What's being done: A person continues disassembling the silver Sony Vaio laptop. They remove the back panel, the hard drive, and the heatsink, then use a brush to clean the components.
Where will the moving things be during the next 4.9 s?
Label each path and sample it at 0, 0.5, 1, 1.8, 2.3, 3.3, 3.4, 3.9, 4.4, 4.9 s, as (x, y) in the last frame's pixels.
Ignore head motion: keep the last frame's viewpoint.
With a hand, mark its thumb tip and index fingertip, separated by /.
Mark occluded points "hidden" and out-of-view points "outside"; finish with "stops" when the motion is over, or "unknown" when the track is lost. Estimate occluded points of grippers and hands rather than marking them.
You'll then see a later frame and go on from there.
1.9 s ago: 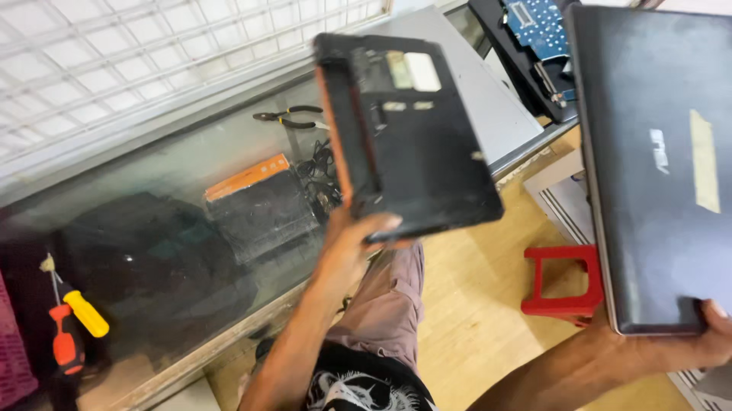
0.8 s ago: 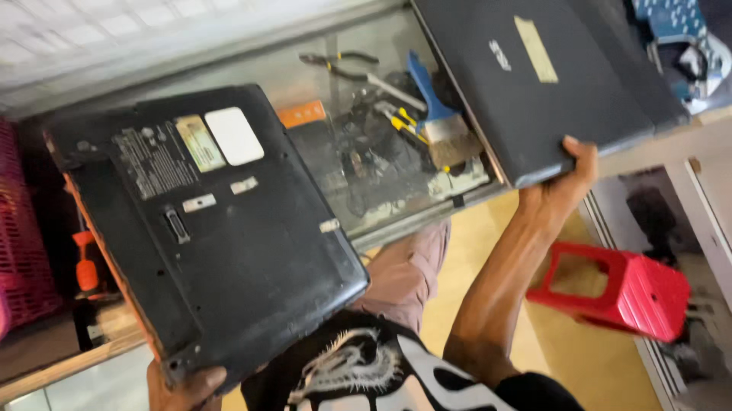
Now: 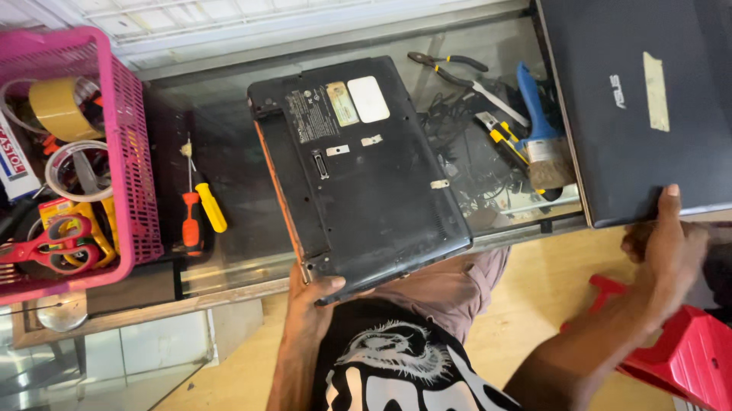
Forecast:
black Sony laptop with orange trim: (360, 177) (361, 177) (377, 184) (385, 184) (394, 181) (371, 196) (364, 193) stops
dark ASUS laptop with tape strip: (652, 103) (580, 104) (580, 104) (580, 104) (580, 104) (580, 104) hidden hidden hidden hidden
left hand: (343, 289)/(334, 254) (351, 289)/(343, 263) (406, 317)/(406, 307) (366, 286)/(379, 292) (301, 187)/(274, 159) (316, 302)/(270, 264) (315, 299)/(263, 263) (264, 307)/(248, 292) (254, 290)/(250, 299) (196, 231)/(176, 209)
right hand: (674, 195)/(638, 231) (455, 233)/(461, 206) (483, 206)/(481, 182) (471, 209)/(484, 180) (410, 281)/(481, 219) (483, 217)/(481, 183) (472, 195)/(473, 169) (426, 219)/(430, 182) (420, 240)/(435, 200) (420, 232)/(445, 196)

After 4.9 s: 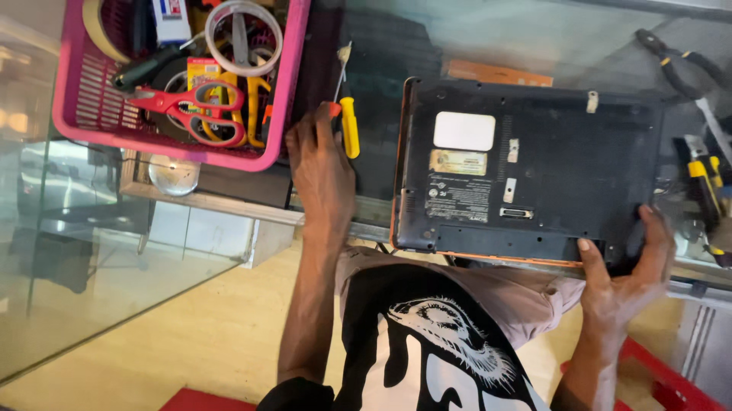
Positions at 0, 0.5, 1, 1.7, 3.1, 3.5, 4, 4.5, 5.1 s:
orange and black screwdriver: (335, 107) (354, 133) (414, 195) (462, 208) (464, 226) (490, 222) (475, 231) (468, 231) (474, 251)
yellow screwdriver: (348, 110) (348, 110) (385, 173) (359, 148) (379, 162) stops
left hand: (336, 144)/(330, 113) (351, 156)/(351, 140) (410, 223)/(407, 204) (366, 155)/(367, 152) (428, 181)/(440, 185) (440, 181)/(457, 201) (439, 184)/(447, 199) (421, 180)/(427, 190) (315, 167)/(316, 156)
right hand: (587, 242)/(646, 216) (633, 240)/(663, 222) (411, 171)/(396, 185) (466, 170)/(441, 198) (458, 190)/(443, 229) (480, 185)/(478, 229) (464, 194)/(461, 234) (460, 197)/(454, 231) (468, 220)/(451, 249)

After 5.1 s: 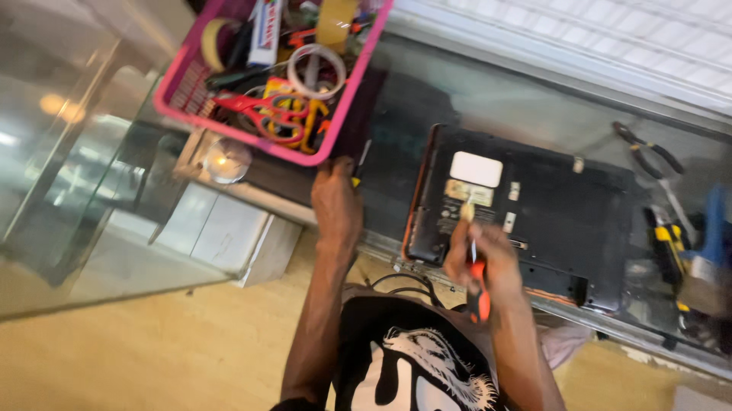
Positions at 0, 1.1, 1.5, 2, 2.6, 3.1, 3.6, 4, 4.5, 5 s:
orange and black screwdriver: (477, 265) (647, 356) (716, 392) (658, 291) (638, 274) (600, 265) (592, 254) (596, 261) stops
left hand: (350, 180)/(352, 171) (389, 157)/(373, 125) (398, 150)/(393, 130) (515, 274)/(524, 230) (516, 264)/(524, 227) (476, 218)/(484, 213) (567, 263)/(577, 265) (594, 278)/(601, 254) (593, 274)/(576, 259) (554, 268)/(579, 261)

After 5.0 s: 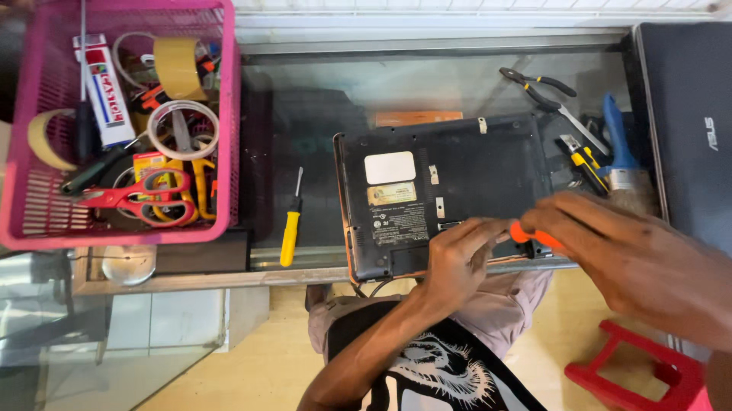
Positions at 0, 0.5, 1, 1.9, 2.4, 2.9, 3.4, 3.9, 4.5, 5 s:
black Sony laptop with orange trim: (446, 196) (446, 196) (446, 196) (446, 196) (446, 196) (446, 196) (446, 196) (446, 196) (446, 196) (426, 156)
orange and black screwdriver: (520, 232) (523, 226) (525, 231) (529, 235) (532, 226) (522, 222) (512, 232) (514, 229) (504, 198) (493, 126)
left hand: (492, 242)/(509, 231) (495, 240)/(502, 225) (464, 241)/(477, 220) (516, 239)/(522, 238) (483, 244)/(519, 227) (433, 219)/(446, 205) (484, 238)/(500, 229) (509, 238)/(510, 224) (496, 221)/(501, 225) (491, 155)/(492, 163)
right hand: (582, 256)/(528, 227) (553, 261)/(541, 213) (573, 278)/(551, 223) (596, 279)/(534, 235) (560, 264)/(532, 191) (562, 257)/(506, 202) (576, 269)/(486, 228) (521, 243)/(521, 214) (499, 245)/(510, 177) (446, 208)/(475, 151)

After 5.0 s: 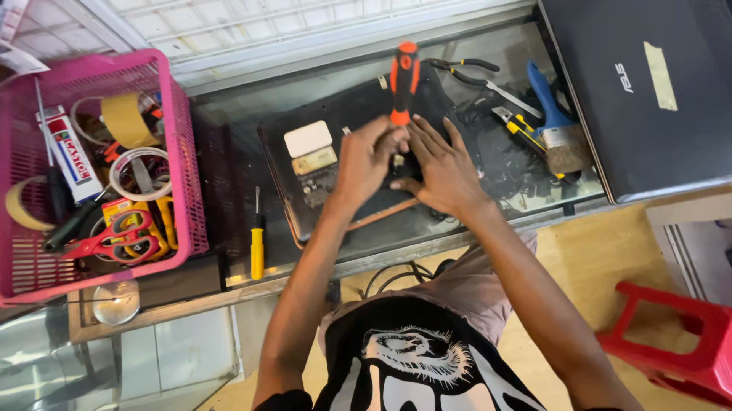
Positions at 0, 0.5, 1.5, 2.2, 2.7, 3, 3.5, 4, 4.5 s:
black Sony laptop with orange trim: (368, 154) (360, 129) stops
orange and black screwdriver: (400, 114) (350, 125) (374, 111) (410, 115) (379, 116) (377, 116) (374, 111) (372, 102) (405, 54)
left hand: (406, 140)/(409, 147) (365, 158)/(368, 146) (373, 140)/(376, 131) (407, 137)/(403, 129) (391, 136)/(382, 141) (386, 136)/(374, 134) (389, 133)/(368, 136) (387, 131)/(377, 133) (387, 143)/(390, 136)
right hand: (389, 197)/(404, 140) (353, 143)/(344, 103) (402, 84)/(369, 81) (413, 133)/(397, 115) (386, 146)/(366, 126) (374, 138)/(366, 120) (370, 132)/(365, 114) (368, 128)/(361, 105) (396, 81)/(394, 63)

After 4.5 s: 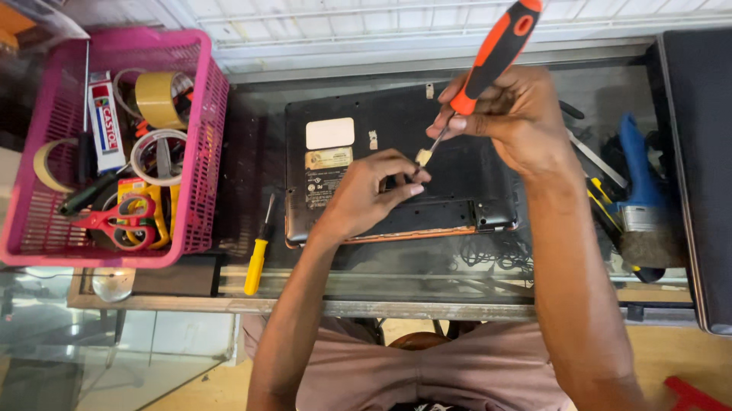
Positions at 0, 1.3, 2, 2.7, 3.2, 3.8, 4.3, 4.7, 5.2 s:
orange and black screwdriver: (465, 100) (591, 142) (570, 152) (556, 148) (541, 162) (538, 154) (549, 156) (544, 149) (612, 119)
left hand: (423, 193)/(428, 186) (434, 183)/(447, 173) (542, 185)/(544, 200) (544, 176)/(543, 180) (546, 189)/(535, 185) (540, 185)/(529, 176) (543, 190)/(530, 181) (540, 193)/(528, 181) (505, 183)/(521, 163)
right hand: (446, 130)/(449, 108) (553, 154)/(672, 83) (544, 186)/(614, 101) (557, 154)/(562, 91) (537, 170)/(533, 153) (511, 176)/(523, 151) (525, 178)/(535, 153) (523, 177)/(534, 148) (572, 141)/(570, 124)

